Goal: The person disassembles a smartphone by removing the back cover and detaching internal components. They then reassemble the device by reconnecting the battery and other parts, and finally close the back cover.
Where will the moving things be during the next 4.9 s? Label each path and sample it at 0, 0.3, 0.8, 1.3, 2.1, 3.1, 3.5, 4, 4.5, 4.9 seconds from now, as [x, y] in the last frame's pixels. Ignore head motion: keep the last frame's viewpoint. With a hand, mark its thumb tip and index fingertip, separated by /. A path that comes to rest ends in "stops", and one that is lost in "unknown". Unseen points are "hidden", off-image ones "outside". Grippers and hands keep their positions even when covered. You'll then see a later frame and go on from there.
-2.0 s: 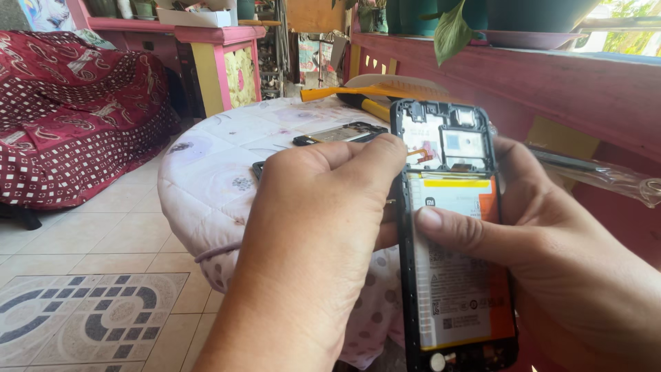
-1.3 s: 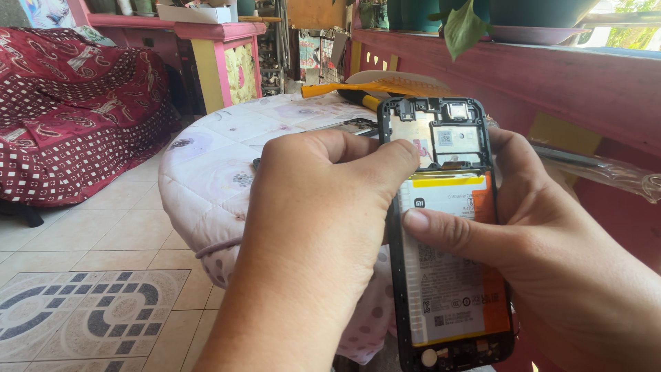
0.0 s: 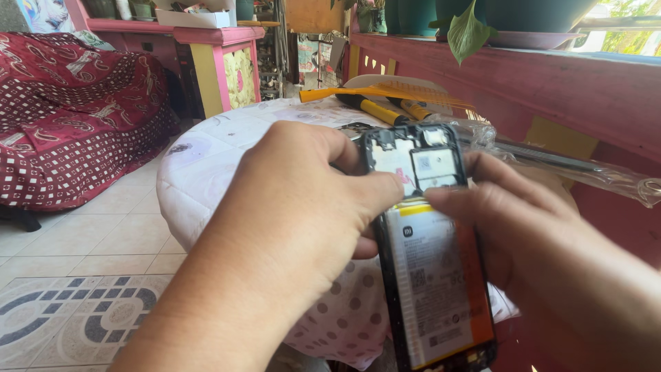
opened smartphone with white and orange battery: [429, 251] [444, 265] [462, 262] [468, 266] [460, 272] [458, 273] [448, 280] [461, 274] [457, 275] [453, 276]
left hand: [394, 185]/[374, 199] [422, 193]/[396, 211] [430, 204]/[400, 211] [435, 198]/[408, 157] [419, 209]/[410, 159] [421, 206]/[408, 160] [417, 216]/[401, 169] [432, 225]/[412, 218] [429, 227]/[420, 226] [411, 208]/[402, 200]
right hand: [434, 199]/[442, 171] [440, 193]/[424, 153] [452, 190]/[438, 154] [452, 239]/[436, 135] [437, 244]/[425, 152] [436, 248]/[421, 154] [424, 254]/[416, 168] [445, 229]/[438, 167] [437, 227]/[434, 168] [432, 232]/[430, 171]

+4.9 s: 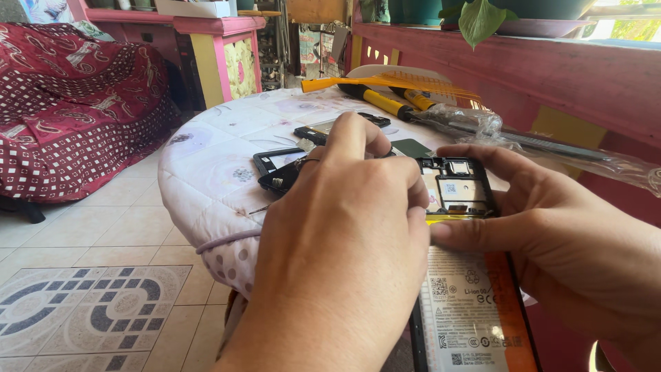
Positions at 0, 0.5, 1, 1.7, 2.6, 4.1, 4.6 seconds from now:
opened smartphone with white and orange battery: [463, 271] [462, 272] [466, 266] [460, 266] [454, 268] [455, 252] [465, 243]
left hand: [421, 201]/[411, 193] [397, 208]/[397, 199] [425, 158]/[410, 164] [422, 201]/[403, 198] [414, 207]/[398, 204] [406, 151]/[392, 135] [440, 189]/[439, 174]
right hand: [441, 226]/[438, 164] [442, 234]/[446, 164] [444, 222]/[443, 155] [444, 227]/[445, 149] [434, 230]/[430, 152] [447, 209]/[441, 142] [471, 168]/[470, 133]

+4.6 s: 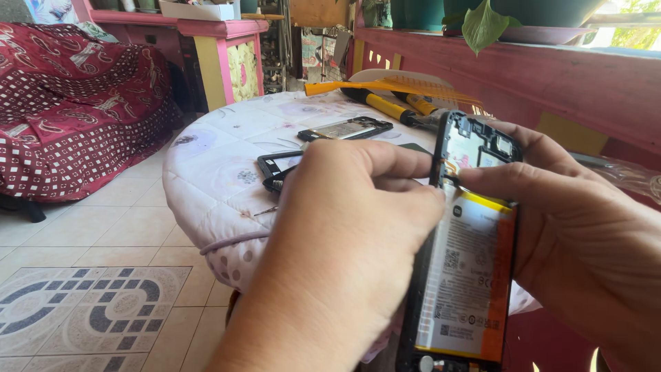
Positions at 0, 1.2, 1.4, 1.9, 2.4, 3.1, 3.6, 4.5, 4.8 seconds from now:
opened smartphone with white and orange battery: [467, 248] [481, 257] [479, 256] [479, 262] [454, 250] [459, 259] [456, 268] stops
left hand: [444, 194]/[442, 179] [462, 162]/[418, 199] [454, 163]/[408, 193] [439, 162]/[395, 189] [459, 235]/[448, 220] [460, 243]/[453, 240] [456, 252]/[444, 249] [457, 254]/[449, 251] [454, 255]/[440, 245]
right hand: [474, 173]/[473, 138] [479, 174]/[480, 135] [475, 175]/[480, 135] [471, 177]/[485, 131] [475, 170]/[470, 147] [490, 175]/[473, 162] [479, 186]/[472, 176] [484, 179]/[472, 169] [480, 187]/[469, 180]

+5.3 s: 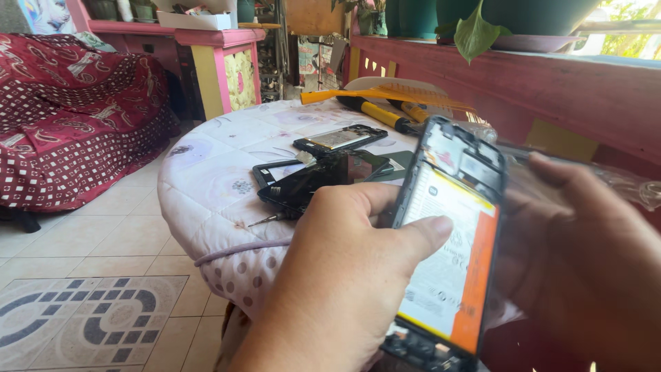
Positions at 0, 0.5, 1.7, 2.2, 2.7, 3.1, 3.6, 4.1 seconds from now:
opened smartphone with white and orange battery: [446, 246] [495, 285] [623, 203] [484, 254] [445, 246] [450, 232] [440, 266] [451, 268]
phone motherboard with metal shields: hidden hidden [447, 204] hidden hidden hidden [433, 172] [477, 164]
left hand: [450, 224]/[457, 213] [521, 237]/[442, 228] [441, 196]/[430, 181] [469, 157]/[451, 191] [432, 159]/[429, 180] [395, 125]/[382, 161] [398, 183]/[404, 175] [462, 145]/[477, 137]
right hand: [531, 152]/[439, 189] [484, 213]/[423, 237] [594, 189]/[582, 188] [474, 159]/[437, 180] [464, 201]/[440, 179] [479, 191]/[452, 183] [465, 244]/[447, 174] [457, 265]/[413, 218]

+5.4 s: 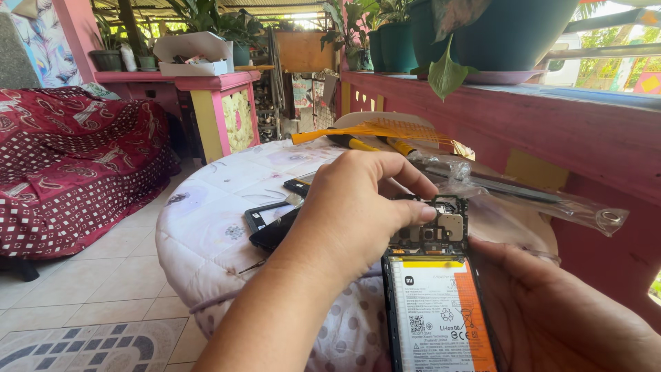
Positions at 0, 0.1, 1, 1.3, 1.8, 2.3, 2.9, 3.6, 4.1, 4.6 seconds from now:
opened smartphone with white and orange battery: [436, 302] [436, 304] [435, 307] [433, 308] [440, 307] [439, 306] [439, 312] [439, 312] [445, 318] [439, 324]
phone motherboard with metal shields: [431, 225] [430, 227] [428, 230] [433, 218] [441, 227] [443, 226] [440, 230] [440, 229] [446, 229] [442, 232]
left hand: [430, 215]/[428, 196] [429, 217]/[427, 197] [425, 221]/[422, 203] [435, 205]/[436, 184] [463, 189]/[429, 154] [410, 236]/[393, 223] [406, 249]/[388, 224] [403, 258]/[386, 236] [402, 259]/[391, 226] [402, 264]/[378, 231]
right hand: [471, 241]/[414, 245] [468, 243]/[414, 246] [464, 236]/[421, 233] [463, 237]/[416, 235] [472, 228]/[436, 222] [470, 233]/[426, 249] [471, 235]/[435, 248] [470, 237]/[430, 253] [486, 243]/[445, 264] [478, 242]/[434, 261]

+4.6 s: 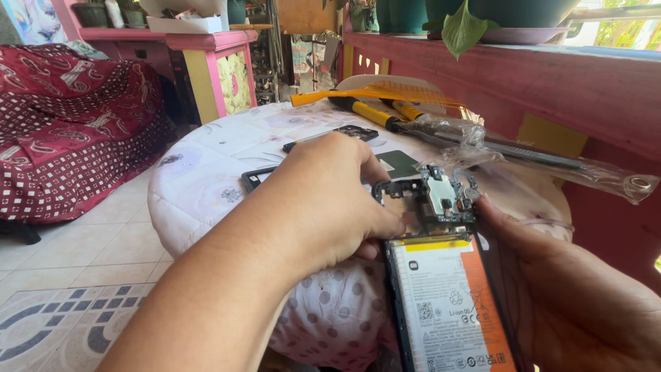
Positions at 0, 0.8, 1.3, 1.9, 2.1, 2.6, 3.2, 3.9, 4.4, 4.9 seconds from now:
opened smartphone with white and orange battery: [442, 286] [441, 276] [443, 280] [440, 278] [439, 280] [439, 281] [441, 287] [457, 288] [458, 291] [456, 295]
phone motherboard with metal shields: [447, 194] [459, 188] [442, 183] [435, 198] [429, 201] [429, 202] [427, 210] [448, 204] [445, 203] [454, 208]
left hand: [406, 224]/[381, 191] [456, 194]/[420, 166] [441, 177]/[424, 159] [427, 199]/[415, 173] [431, 199]/[416, 173] [427, 196]/[415, 173] [422, 207]/[409, 183] [416, 186]/[409, 197] [420, 188]/[411, 199] [422, 195]/[411, 203]
right hand: [487, 204]/[438, 224] [495, 187]/[428, 199] [513, 172]/[420, 213] [475, 219]/[416, 227] [474, 213]/[417, 218] [472, 214]/[415, 216] [471, 213]/[420, 216] [458, 214]/[453, 202] [465, 204]/[443, 199] [506, 183]/[456, 197]

